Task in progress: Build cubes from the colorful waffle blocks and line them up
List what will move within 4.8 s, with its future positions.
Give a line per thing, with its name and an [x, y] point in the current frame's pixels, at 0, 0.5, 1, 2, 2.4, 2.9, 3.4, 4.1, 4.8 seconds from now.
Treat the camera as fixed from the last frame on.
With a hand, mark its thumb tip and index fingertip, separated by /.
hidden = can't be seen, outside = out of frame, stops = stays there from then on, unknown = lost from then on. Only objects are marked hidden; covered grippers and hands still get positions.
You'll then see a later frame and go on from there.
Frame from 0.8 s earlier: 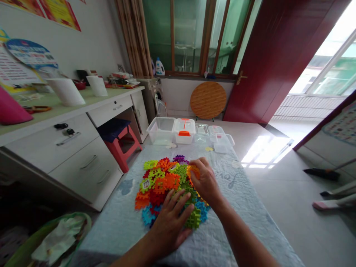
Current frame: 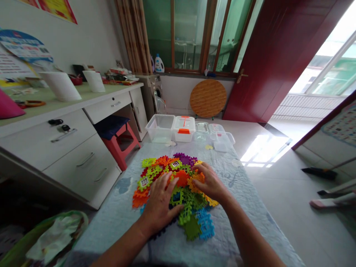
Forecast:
small orange waffle block: hidden hidden hidden hidden hidden [217, 181] [217, 180] [216, 180] [221, 173]
pile of colorful waffle blocks: [175, 193] [179, 194] [183, 195] [180, 196] stops
left hand: [182, 204]/[178, 179] [182, 186]/[181, 170] [187, 160]/[185, 156] [157, 162]/[156, 160] [156, 167]/[156, 163] [154, 167]/[154, 163] stops
right hand: [196, 180]/[192, 171] [218, 180]/[213, 174] [210, 181]/[209, 170] [221, 175]/[218, 172] [213, 186]/[209, 170] [224, 175]/[221, 169] [209, 171]/[202, 162] [221, 182]/[217, 178] [224, 171]/[222, 167]

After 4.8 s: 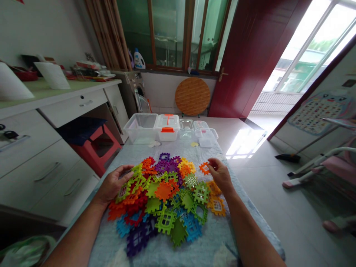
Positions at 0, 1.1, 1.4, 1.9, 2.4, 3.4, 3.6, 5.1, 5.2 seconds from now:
small orange waffle block: [205, 168] [210, 170] [210, 170] [210, 170] [210, 171] [209, 171] [209, 171] [217, 161] [216, 161]
second small orange waffle block: hidden hidden hidden [187, 173] [192, 168] [209, 169] [209, 169] [217, 159] [217, 160]
right hand: [209, 166]/[207, 163] [193, 180]/[189, 171] [194, 173]/[191, 170] [193, 174]/[189, 170] [197, 168]/[196, 166] [209, 175]/[207, 164] [208, 174]/[207, 163] [220, 166]/[214, 152] [220, 166]/[213, 152]

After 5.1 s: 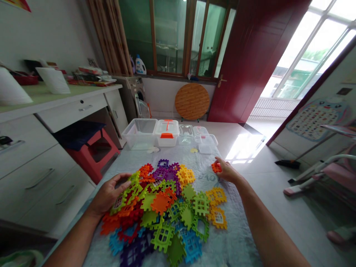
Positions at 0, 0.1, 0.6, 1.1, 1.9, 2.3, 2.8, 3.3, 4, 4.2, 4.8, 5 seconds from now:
small purple waffle block: hidden hidden hidden hidden hidden hidden [179, 169] [173, 169] [187, 175] [195, 171] [199, 180] [199, 180]
left hand: [131, 182]/[131, 176] [131, 183]/[131, 176] [132, 183]/[132, 176] [131, 182]/[132, 176] [130, 182]/[132, 177] [131, 183]/[132, 177] [131, 183]/[132, 178] [133, 177]/[134, 172] [173, 171]/[172, 162] [172, 175]/[173, 172] [163, 187]/[169, 184] [159, 195]/[165, 190]
right hand: [220, 173]/[213, 158] [220, 173]/[213, 158] [206, 178]/[202, 164] [196, 180]/[190, 170] [170, 195]/[168, 187] [162, 183]/[161, 175] [185, 171]/[180, 166] [179, 181]/[176, 173] [191, 179]/[187, 176] [196, 171]/[194, 168] [201, 185]/[196, 179] [199, 184]/[198, 173]

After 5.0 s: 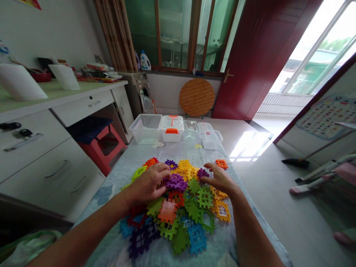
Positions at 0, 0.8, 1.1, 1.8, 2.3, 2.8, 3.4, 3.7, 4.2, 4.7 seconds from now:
small purple waffle block: [203, 174] [208, 171] [205, 173] [207, 163] stops
left hand: [165, 187]/[170, 182] [133, 168]/[133, 167] [135, 171]/[134, 169] stops
right hand: [204, 179]/[202, 168] [206, 173]/[209, 162] [202, 178]/[204, 165] [211, 169]/[205, 153] [212, 169]/[207, 160] [215, 168]/[208, 156] [223, 169]/[217, 161] [214, 171]/[205, 157] [183, 175]/[183, 157] [187, 172]/[185, 168]

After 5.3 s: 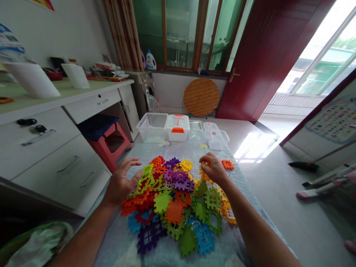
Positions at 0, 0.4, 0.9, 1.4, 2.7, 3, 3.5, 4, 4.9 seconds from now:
solid purple waffle panel: [181, 179] [181, 179] [181, 179] [181, 179] [183, 181] [187, 179] [195, 182] [196, 185] [187, 185]
left hand: [142, 171]/[140, 165] outside/[187, 216] [174, 224]/[188, 208] [179, 218]/[186, 199] [143, 167]/[143, 166] stops
right hand: [203, 165]/[200, 165] [218, 179]/[216, 183] [204, 198]/[195, 181] [202, 208]/[200, 207] [183, 191]/[182, 181] [193, 186]/[188, 174] [199, 189]/[190, 180] [196, 194]/[189, 182] [181, 175]/[182, 172]

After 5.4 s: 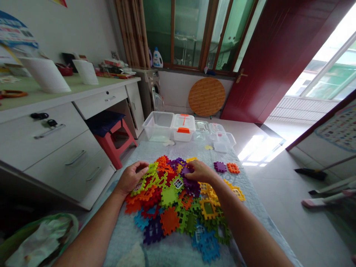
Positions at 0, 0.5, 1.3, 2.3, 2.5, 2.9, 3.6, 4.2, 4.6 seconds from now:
second small purple waffle block: [187, 171] [186, 171] [201, 171] [219, 165] stops
right hand: [188, 175]/[188, 174] [187, 177]/[186, 171] [204, 177]/[198, 167] [223, 171]/[217, 161] [223, 171]/[217, 162] [224, 171]/[217, 158] [195, 166]/[192, 156] [193, 171]/[188, 167] [189, 175]/[188, 170]

